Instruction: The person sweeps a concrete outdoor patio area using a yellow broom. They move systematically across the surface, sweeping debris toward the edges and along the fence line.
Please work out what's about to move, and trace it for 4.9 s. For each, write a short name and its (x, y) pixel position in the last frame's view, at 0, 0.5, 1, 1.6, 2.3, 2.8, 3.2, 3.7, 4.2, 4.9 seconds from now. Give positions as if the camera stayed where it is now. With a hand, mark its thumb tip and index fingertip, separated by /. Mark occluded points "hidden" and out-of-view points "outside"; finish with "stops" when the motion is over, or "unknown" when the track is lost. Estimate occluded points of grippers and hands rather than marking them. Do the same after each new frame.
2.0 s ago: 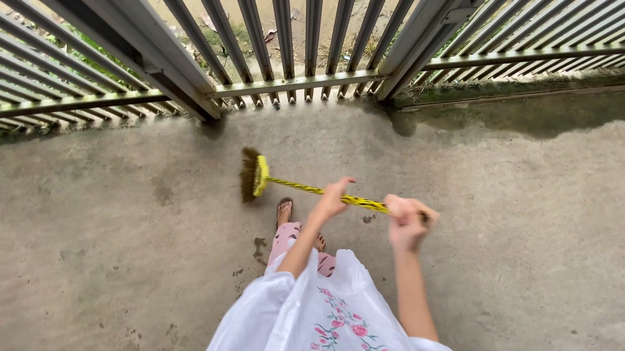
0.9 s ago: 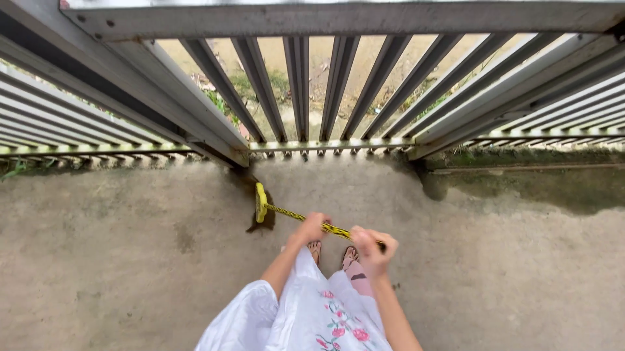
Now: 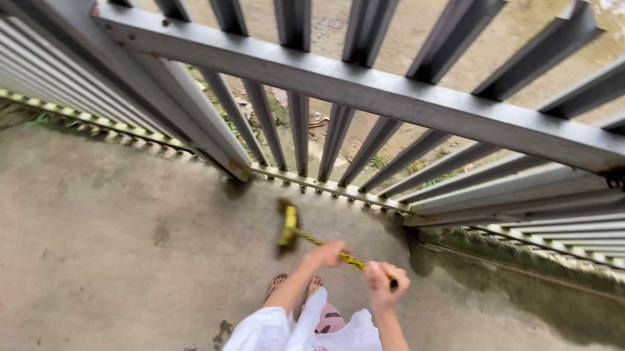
yellow broom with black-patterned handle: (318, 243) (352, 252) (282, 245) (183, 219) (115, 208) (17, 255) outside outside (79, 325) outside
left hand: (343, 262)/(347, 261) (393, 272)/(404, 259) (329, 253)/(336, 248) (246, 219)/(243, 216) (178, 203)/(182, 194) (98, 224)/(92, 211) (137, 306)/(120, 306) (27, 220)/(20, 213) (115, 285)/(116, 282) outside
right hand: (374, 267)/(388, 283) (462, 281)/(468, 307) (324, 248)/(338, 268) (232, 211)/(237, 236) (108, 188)/(123, 207) (18, 213)/(66, 214) (37, 273)/(51, 269) outside (2, 274)/(20, 254) outside

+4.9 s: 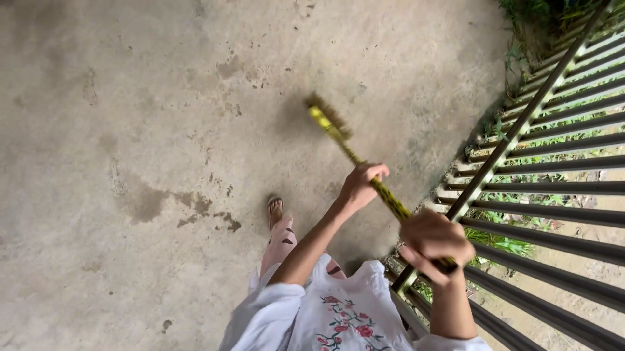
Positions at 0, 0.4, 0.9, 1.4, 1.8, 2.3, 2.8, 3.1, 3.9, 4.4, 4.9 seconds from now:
yellow broom with black-patterned handle: (355, 161) (208, 188) (302, 68) (217, 93) outside outside outside outside outside outside outside
left hand: (378, 178)/(386, 177) (245, 194)/(251, 188) (327, 96)/(331, 99) (251, 116)/(257, 115) (352, 40)/(358, 40) (307, 1)/outside outside outside outside outside outside
right hand: (402, 250)/(426, 271) (269, 168)/(285, 183) (275, 92)/(299, 114) (280, 62)/(294, 76) outside outside outside outside outside outside outside

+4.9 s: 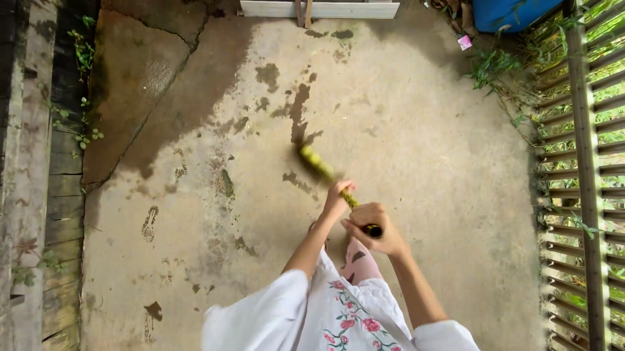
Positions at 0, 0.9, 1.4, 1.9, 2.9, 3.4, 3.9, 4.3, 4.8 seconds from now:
yellow broom with black-patterned handle: (333, 180) (331, 122) (324, 63) (254, 68) (293, 12) outside outside outside outside
left hand: (353, 186)/(356, 192) (353, 138)/(351, 144) (352, 100)/(353, 108) (290, 102)/(291, 104) (323, 56)/(325, 58) (350, 6)/(346, 8) outside (351, 9)/(352, 9) outside/(417, 1)
right hand: (342, 221)/(366, 238) (353, 115)/(375, 131) (403, 52)/(424, 72) (280, 30)/(292, 47) outside outside outside outside outside

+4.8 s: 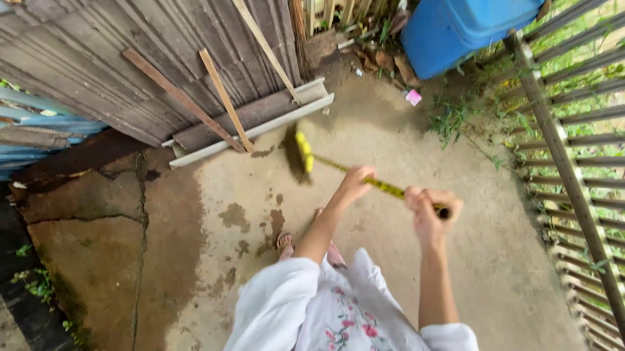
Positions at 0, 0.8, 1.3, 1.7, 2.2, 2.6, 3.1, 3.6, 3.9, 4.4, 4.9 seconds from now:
yellow broom with black-patterned handle: (346, 170) (379, 149) (361, 153) (350, 173) (354, 170) (377, 162) (366, 138) (312, 343) outside (329, 250) outside
left hand: (372, 182)/(372, 184) (409, 165)/(410, 169) (387, 165)/(387, 171) (386, 187)/(382, 193) (371, 179)/(375, 184) (405, 180)/(407, 173) (367, 160)/(373, 158) outside outside (307, 248)/(317, 262) outside
right hand: (410, 194)/(428, 219) (519, 174)/(526, 191) (429, 168)/(446, 194) (484, 198)/(486, 223) (380, 195)/(404, 219) (490, 191)/(476, 227) (367, 168)/(357, 194) outside outside (279, 314)/(270, 314) outside

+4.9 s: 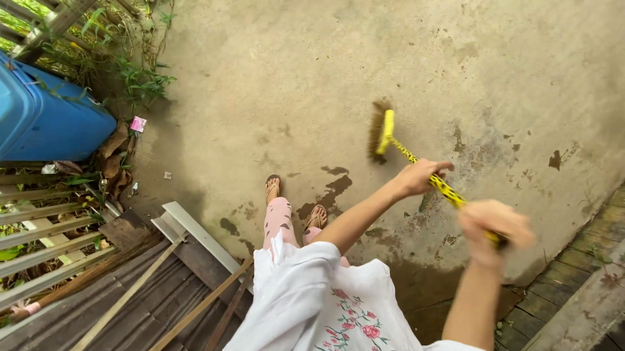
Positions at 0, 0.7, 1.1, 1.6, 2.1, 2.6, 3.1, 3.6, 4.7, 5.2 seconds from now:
yellow broom with black-patterned handle: (412, 158) (269, 110) (347, 55) (205, 102) (350, 14) (244, 39) outside (155, 30) (170, 64) (334, 6)
left hand: (439, 185)/(453, 171) (313, 147)/(316, 136) (380, 92)/(384, 88) (240, 132)/(246, 130) (381, 61)/(390, 53) (286, 76)/(289, 73) outside (221, 56)/(221, 51) (224, 91)/(224, 89) (380, 36)/(386, 29)
right hand: (467, 216)/(471, 236) (331, 114)/(338, 121) (312, 70)/(321, 88) (237, 94)/(259, 111) (388, 26)/(396, 31) outside/(305, 10) outside outside (182, 26)/(207, 37) outside

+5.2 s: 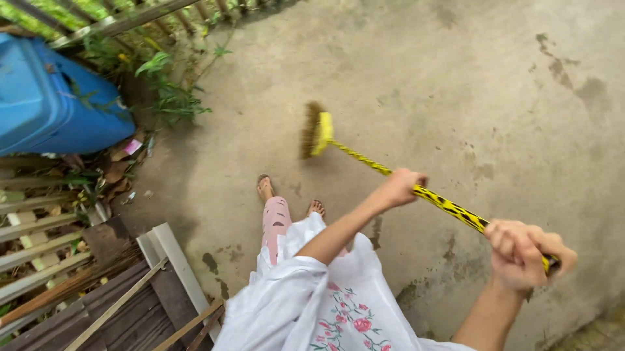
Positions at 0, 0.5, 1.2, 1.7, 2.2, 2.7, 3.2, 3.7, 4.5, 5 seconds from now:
yellow broom with black-patterned handle: (383, 170) (345, 179) (432, 166) (301, 138) (394, 69) (387, 5) (350, 33) outside outside outside
left hand: (413, 192)/(421, 189) (363, 193)/(363, 195) (448, 187)/(459, 188) (326, 157)/(327, 158) (419, 111)/(423, 109) (392, 52)/(396, 46) (370, 70)/(377, 64) outside outside outside
right hand: (519, 235)/(526, 260) (372, 231)/(391, 247) (614, 272)/(562, 264) (344, 161)/(359, 180) (537, 68)/(546, 92) (380, 6)/(408, 23) (457, 8)/(465, 11) outside outside outside

